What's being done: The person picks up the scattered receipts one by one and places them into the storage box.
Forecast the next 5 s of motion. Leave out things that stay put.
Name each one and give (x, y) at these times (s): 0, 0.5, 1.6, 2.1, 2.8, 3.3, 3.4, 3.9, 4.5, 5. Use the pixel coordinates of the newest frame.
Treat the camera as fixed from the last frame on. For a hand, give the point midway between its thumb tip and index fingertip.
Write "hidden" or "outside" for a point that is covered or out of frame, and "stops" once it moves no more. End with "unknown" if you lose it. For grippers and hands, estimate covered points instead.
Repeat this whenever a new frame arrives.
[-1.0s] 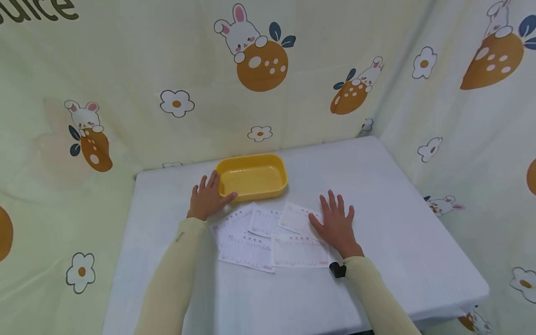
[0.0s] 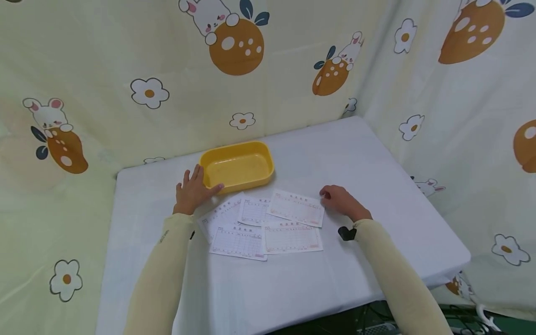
white paper receipt: (296, 208) (297, 209) (284, 156) (221, 149) (233, 163) (233, 170) (237, 173) stops
right hand: (328, 197) (329, 203) (319, 149) (256, 136) (261, 147) (256, 148) (256, 148) (268, 150) (308, 183) (325, 218)

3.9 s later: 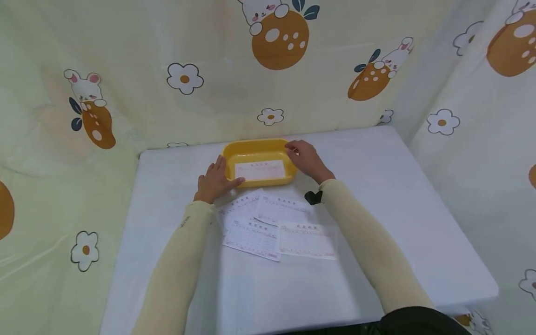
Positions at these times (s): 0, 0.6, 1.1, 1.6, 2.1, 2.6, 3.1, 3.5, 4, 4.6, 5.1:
white paper receipt: (307, 240) (307, 240) (307, 240) (301, 245) (303, 244) (305, 243) (305, 243) (303, 237) (301, 218) (291, 187) (279, 169)
right hand: (294, 150) (332, 189) (345, 228) (339, 234) (341, 232) (343, 231) (342, 229) (341, 224) (339, 206) (330, 175) (317, 156)

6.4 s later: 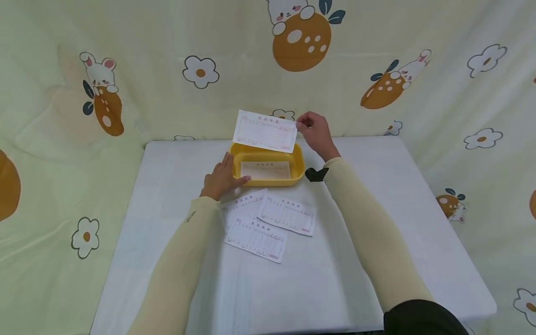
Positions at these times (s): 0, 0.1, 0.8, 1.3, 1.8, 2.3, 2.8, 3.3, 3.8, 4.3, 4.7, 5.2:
white paper receipt: (265, 131) (262, 132) (257, 138) (261, 150) (266, 166) (269, 171) stops
right hand: (305, 124) (303, 124) (300, 131) (299, 142) (297, 148) (297, 146) (307, 156) (323, 177) (327, 202) (323, 210) stops

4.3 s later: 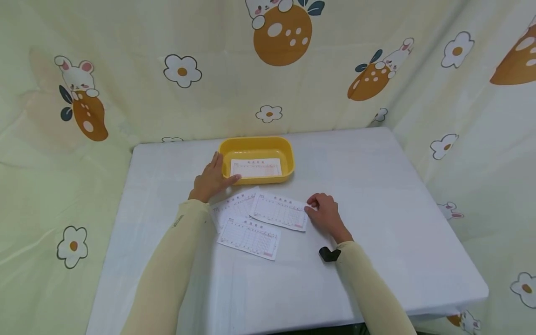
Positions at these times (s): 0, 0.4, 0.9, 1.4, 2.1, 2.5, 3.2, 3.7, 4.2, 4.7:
white paper receipt: (279, 211) (279, 209) (280, 208) (282, 208) (284, 207) (284, 203) (280, 172) (268, 146) (261, 139) (258, 138)
right hand: (314, 205) (316, 206) (316, 203) (318, 204) (320, 201) (321, 195) (317, 166) (307, 139) (297, 131) (293, 128)

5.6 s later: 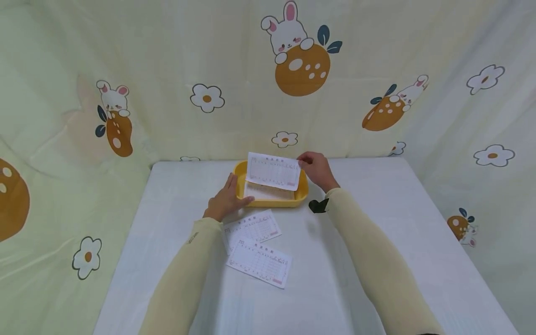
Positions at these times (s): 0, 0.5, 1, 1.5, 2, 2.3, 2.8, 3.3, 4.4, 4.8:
white paper receipt: (274, 171) (273, 177) (272, 188) stops
white paper receipt: (260, 263) (260, 263) (260, 263) (260, 263) (260, 263) (260, 263) (260, 263) (260, 263) (265, 261) (270, 257)
right hand: (306, 161) (302, 165) (300, 164) (302, 163) (307, 177) (307, 195) (304, 241) (299, 253) (304, 253) (309, 249)

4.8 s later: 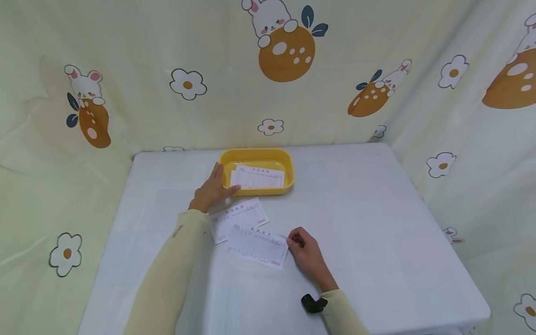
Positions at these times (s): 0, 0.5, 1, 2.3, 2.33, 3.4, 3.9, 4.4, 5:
white paper receipt: (258, 247) (274, 221) (277, 177) (254, 155) (254, 155) (255, 178) stops
right hand: (297, 237) (311, 214) (316, 169) (285, 141) (285, 142) (282, 153) (284, 155) (283, 160) (279, 193)

